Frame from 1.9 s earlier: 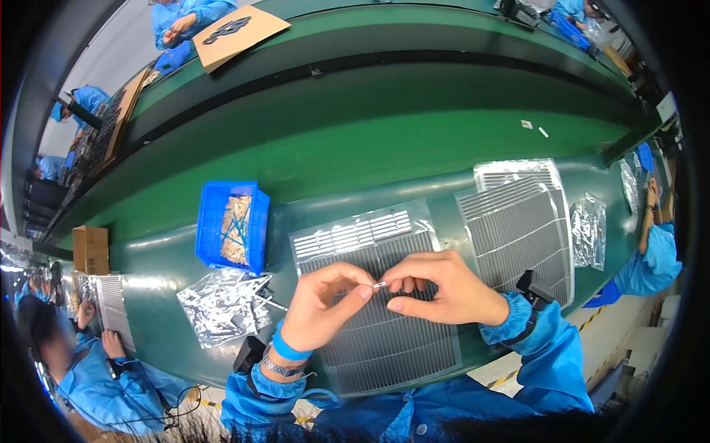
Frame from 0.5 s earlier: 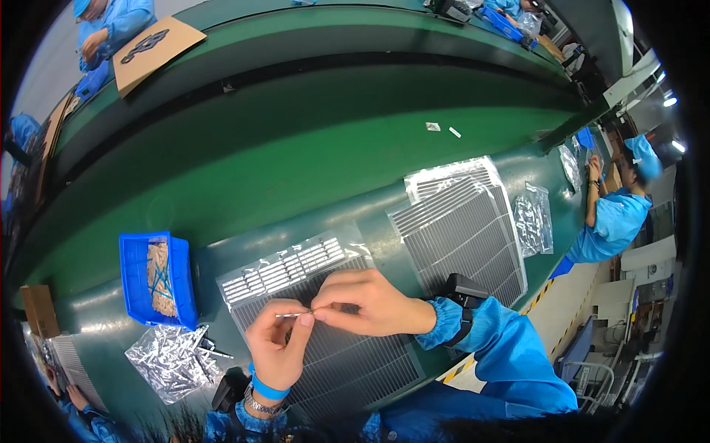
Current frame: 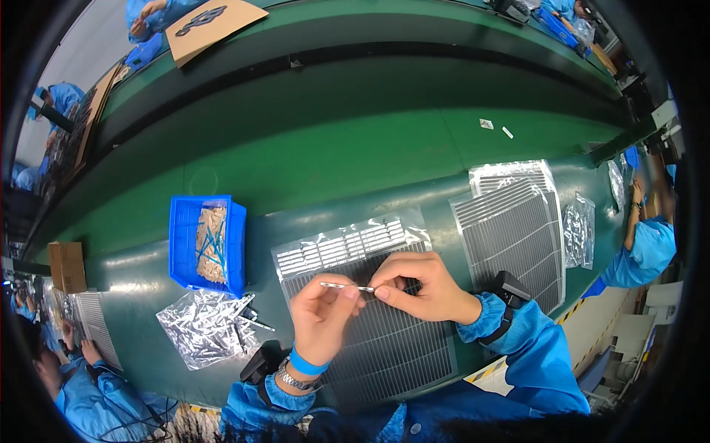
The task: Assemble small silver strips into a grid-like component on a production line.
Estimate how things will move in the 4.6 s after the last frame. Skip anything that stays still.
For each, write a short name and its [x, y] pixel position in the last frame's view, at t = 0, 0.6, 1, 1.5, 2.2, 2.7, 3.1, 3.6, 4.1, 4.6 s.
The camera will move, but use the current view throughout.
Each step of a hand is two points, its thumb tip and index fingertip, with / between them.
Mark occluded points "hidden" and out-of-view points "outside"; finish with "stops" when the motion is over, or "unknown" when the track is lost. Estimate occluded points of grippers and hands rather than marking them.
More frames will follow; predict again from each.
thin silver strip: [348, 287] [354, 293] [361, 302] [349, 303] [375, 296] [381, 296] [387, 297] [375, 303] [364, 295] [375, 297]
left hand: [351, 287]/[353, 286] [357, 294]/[358, 292] [364, 307]/[367, 299] [356, 306]/[351, 306] [342, 306]/[329, 297] [194, 263]/[191, 258] [248, 284]/[260, 261] [357, 317]/[362, 307] [345, 311]/[351, 302] [358, 310]/[357, 300]
right hand: [375, 294]/[371, 288] [378, 297]/[375, 293] [377, 297]/[374, 292] [375, 293]/[371, 288] [399, 291]/[399, 292] [408, 291]/[404, 293] [411, 290]/[409, 293] [395, 302]/[394, 300] [389, 308]/[380, 289] [394, 303]/[391, 287]

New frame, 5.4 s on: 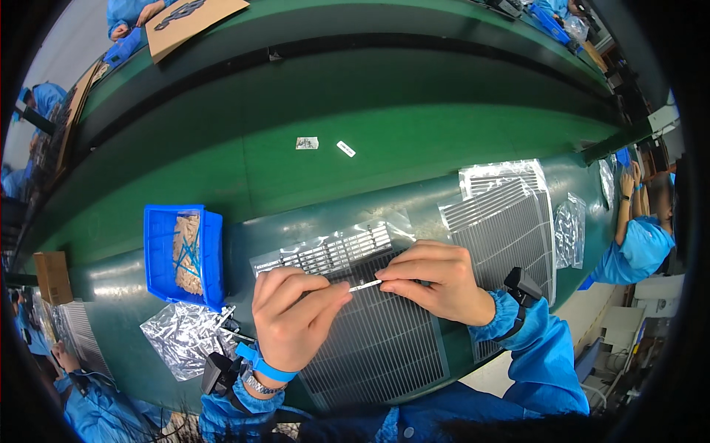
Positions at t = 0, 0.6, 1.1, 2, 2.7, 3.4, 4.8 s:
thin silver strip: [362, 286] [373, 258] [376, 261] [384, 259] [383, 258] [386, 254] [380, 254]
left hand: [345, 300]/[342, 290] [346, 289]/[342, 266] [341, 289]/[345, 277] unknown
right hand: [382, 288]/[380, 275] [401, 262]/[401, 251] [405, 268]/[401, 252] [412, 269]/[408, 252] [412, 267]/[405, 250] [415, 264]/[408, 247] [404, 263]/[400, 249]

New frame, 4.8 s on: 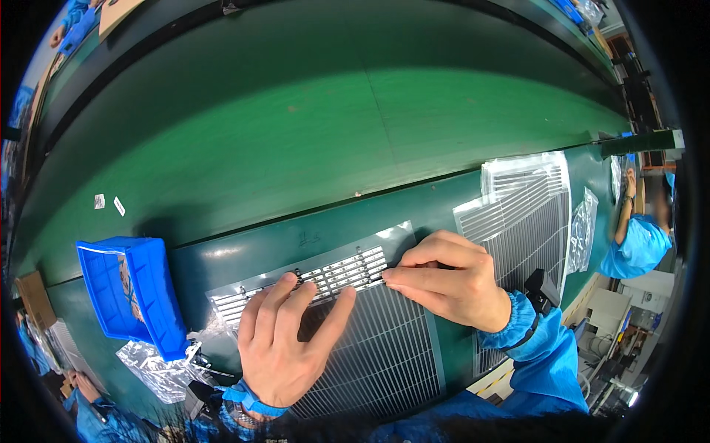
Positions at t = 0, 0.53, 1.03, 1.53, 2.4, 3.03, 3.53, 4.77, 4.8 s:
gray striped grid film sheet: [342, 330] [342, 330] [342, 330] [342, 330] [342, 330] [342, 330] [350, 329] [358, 354] [357, 355]
left hand: [322, 325]/[346, 298] [324, 322]/[355, 291] [320, 319]/[364, 282] [326, 317]/[372, 277] [339, 395]/[343, 359] [329, 382]/[333, 348] [335, 377]/[337, 345] [333, 418]/[348, 401] [330, 419]/[345, 402]
right hand: [396, 287]/[391, 275] [398, 285]/[395, 271] [400, 280]/[395, 266] [411, 261]/[401, 242] [421, 273]/[412, 255] [430, 348]/[441, 275] [408, 326]/[419, 321] [367, 285]/[361, 267] [367, 286]/[359, 266]

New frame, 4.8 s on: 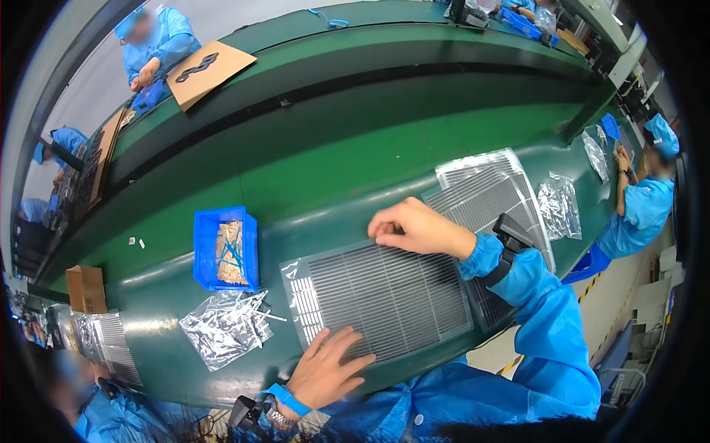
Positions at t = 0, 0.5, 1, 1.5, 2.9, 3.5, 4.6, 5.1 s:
thin silver strip: [271, 316] [271, 316] [271, 316] [273, 316] [340, 302] [341, 306] [329, 302] [338, 302]
left hand: [361, 381]/[374, 359] [372, 359]/[374, 321] [272, 324]/[272, 314] [277, 317]/[276, 315] [349, 304]/[348, 299] [347, 309]/[350, 308] [337, 298]/[335, 303] [347, 305]/[341, 293]
right hand: [379, 245]/[374, 235] [371, 316]/[345, 274] [371, 316]/[346, 273] [376, 307]/[355, 273] [362, 302]/[358, 298] [358, 306]/[353, 306] [357, 302]/[345, 282] [360, 301]/[352, 291]

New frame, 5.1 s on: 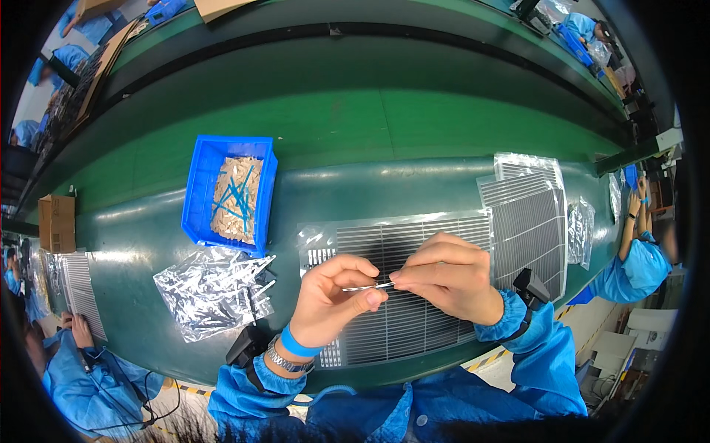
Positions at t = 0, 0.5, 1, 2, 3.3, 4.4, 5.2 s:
thin silver strip: [368, 287] [431, 264] [419, 261] [393, 248] [363, 253] [365, 255] [361, 249]
gray striped grid film sheet: [402, 291] [402, 291] [402, 291] [399, 292] [387, 282] stops
left hand: [380, 293]/[372, 275] [342, 296]/[334, 287] [226, 220]/[226, 205] [367, 330]/[371, 276] [326, 284]/[331, 270] [329, 282]/[333, 272] [330, 277]/[337, 258]
right hand: [396, 291]/[394, 279] [454, 259]/[456, 249] [443, 259]/[444, 249] [422, 248]/[421, 235] [386, 261]/[384, 242] [387, 263]/[385, 243] [385, 255]/[383, 240]

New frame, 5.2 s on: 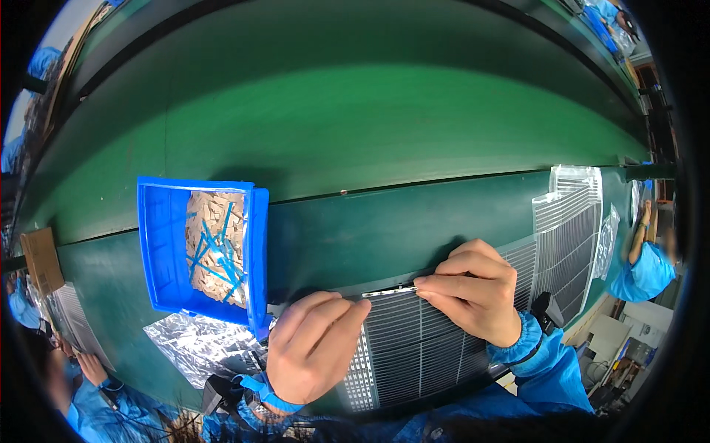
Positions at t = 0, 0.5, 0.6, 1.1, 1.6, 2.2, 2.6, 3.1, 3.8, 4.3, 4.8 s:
left hand: [353, 325]/[363, 308] [342, 320]/[347, 301] [339, 319]/[344, 300] [336, 318]/[353, 302] [332, 323]/[364, 296] [335, 327]/[364, 296] [335, 328]/[364, 296] [333, 329]/[362, 296] [337, 326]/[360, 295] stops

